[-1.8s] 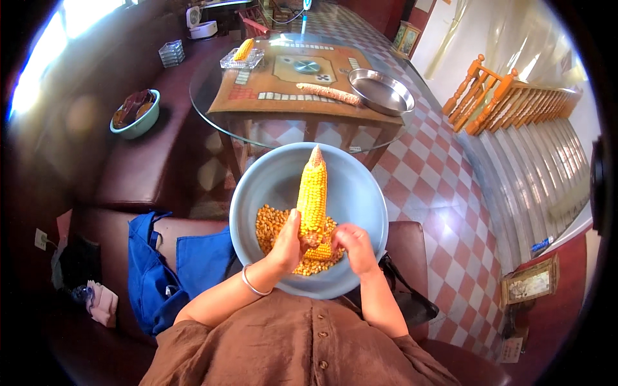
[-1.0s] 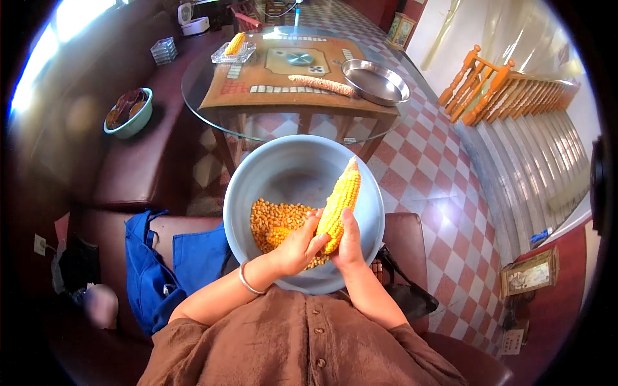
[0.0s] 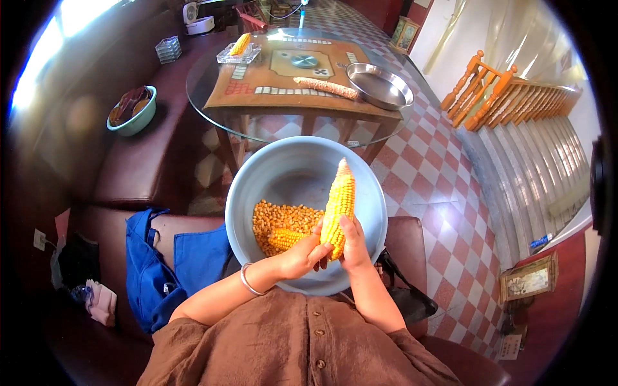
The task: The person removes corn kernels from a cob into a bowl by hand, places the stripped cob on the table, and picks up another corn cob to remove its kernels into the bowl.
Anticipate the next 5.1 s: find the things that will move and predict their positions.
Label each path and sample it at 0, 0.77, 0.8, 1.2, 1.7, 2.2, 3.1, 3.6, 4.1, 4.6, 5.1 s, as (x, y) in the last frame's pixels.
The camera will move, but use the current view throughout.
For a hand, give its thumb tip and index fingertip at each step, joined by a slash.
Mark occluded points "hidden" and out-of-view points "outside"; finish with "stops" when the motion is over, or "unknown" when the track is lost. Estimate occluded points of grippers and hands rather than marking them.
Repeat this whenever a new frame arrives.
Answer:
yellow corn cob with a pale pointed tip: (339, 208) (351, 209) (351, 209) (356, 220) (360, 211) (355, 211) (358, 220) (356, 217) (358, 218) (352, 223) (350, 217)
left hand: (330, 248)/(332, 255) (326, 238)/(327, 228) (327, 237)/(326, 228) (326, 237)/(324, 243) (328, 234)/(330, 233) (332, 238)/(333, 211) (327, 234)/(339, 218) (321, 238)/(333, 222) (323, 231)/(335, 245) (318, 237)/(335, 244) (321, 244)/(335, 248)
right hand: (346, 216)/(332, 210) (350, 217)/(348, 208) (348, 218)/(348, 208) (342, 237)/(359, 205) (369, 219)/(353, 203) (357, 221)/(347, 205) (348, 231)/(351, 208) (356, 216)/(349, 207) (357, 223)/(351, 208) (333, 235)/(342, 214) (345, 222)/(338, 211)

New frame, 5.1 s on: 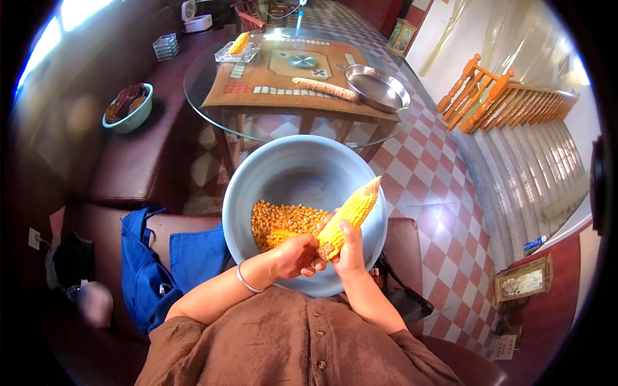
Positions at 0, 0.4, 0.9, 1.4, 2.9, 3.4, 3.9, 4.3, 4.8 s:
yellow corn cob with a pale pointed tip: (349, 218) (348, 217) (344, 213) (345, 214) (329, 203) (343, 208) (344, 206) (329, 207) (347, 210)
left hand: (319, 245)/(333, 249) (329, 236)/(332, 251) (330, 245)/(331, 232) (327, 240)/(326, 216) (327, 237)/(331, 235) (314, 229)/(329, 239) (317, 229)/(324, 218) (315, 237)/(329, 230) (314, 234)/(326, 216)
right hand: (344, 223)/(337, 212) (347, 220)/(338, 212) (342, 218)/(331, 214) (348, 217)/(338, 210) (341, 209)/(324, 202) (364, 208)/(326, 207) (348, 217)/(333, 199) (321, 223)/(324, 204) (357, 213)/(338, 198)

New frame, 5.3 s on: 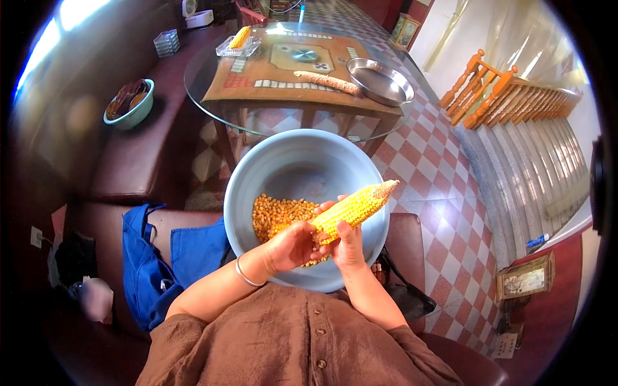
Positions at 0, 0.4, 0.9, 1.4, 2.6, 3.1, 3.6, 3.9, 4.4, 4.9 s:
left hand: (310, 230)/(331, 231) (315, 226)/(326, 209) (315, 230)/(331, 214) (310, 227)/(328, 225) (322, 230)/(334, 221) (322, 244)/(334, 223) (323, 237)/(332, 227) (324, 245)/(334, 233) (325, 231)/(329, 224) (325, 229)/(332, 210)
right hand: (340, 222)/(340, 200) (327, 219)/(330, 203) (355, 210)/(342, 199) (345, 216)/(339, 202) (349, 211)/(338, 204) (347, 209)/(333, 208) (337, 215)/(328, 210) (344, 209)/(333, 208) (343, 213)/(334, 207) (348, 214)/(336, 205)

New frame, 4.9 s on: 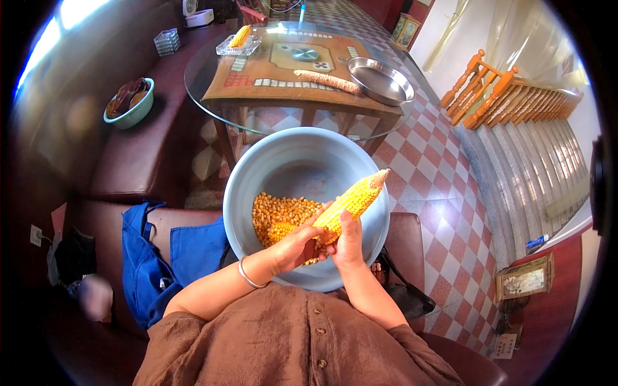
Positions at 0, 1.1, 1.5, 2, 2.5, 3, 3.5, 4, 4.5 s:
left hand: (324, 227)/(331, 209) (319, 228)/(329, 212) (315, 225)/(336, 229) (321, 230)/(333, 227) (321, 232)/(330, 220) (323, 229)/(327, 227) (315, 220)/(315, 216) (321, 230)/(317, 227) (319, 224)/(320, 232)
right hand: (348, 213)/(335, 204) (357, 206)/(337, 202) (348, 214)/(337, 203) (348, 209)/(333, 204) (349, 208)/(332, 207) (339, 211)/(333, 206) (361, 208)/(342, 201) (347, 213)/(348, 198) (331, 219)/(347, 197)

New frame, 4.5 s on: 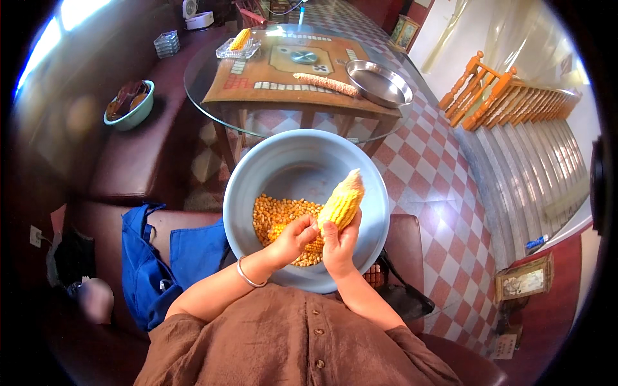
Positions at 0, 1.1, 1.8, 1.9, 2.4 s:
left hand: (318, 225)/(320, 233) (323, 225)/(332, 222) (320, 236)/(329, 237) (322, 235)/(333, 228) (336, 247)/(336, 221)
right hand: (330, 220)/(346, 199) (357, 212)/(335, 203) (339, 212)/(330, 204) (350, 214)/(334, 203) (348, 217)/(326, 211)

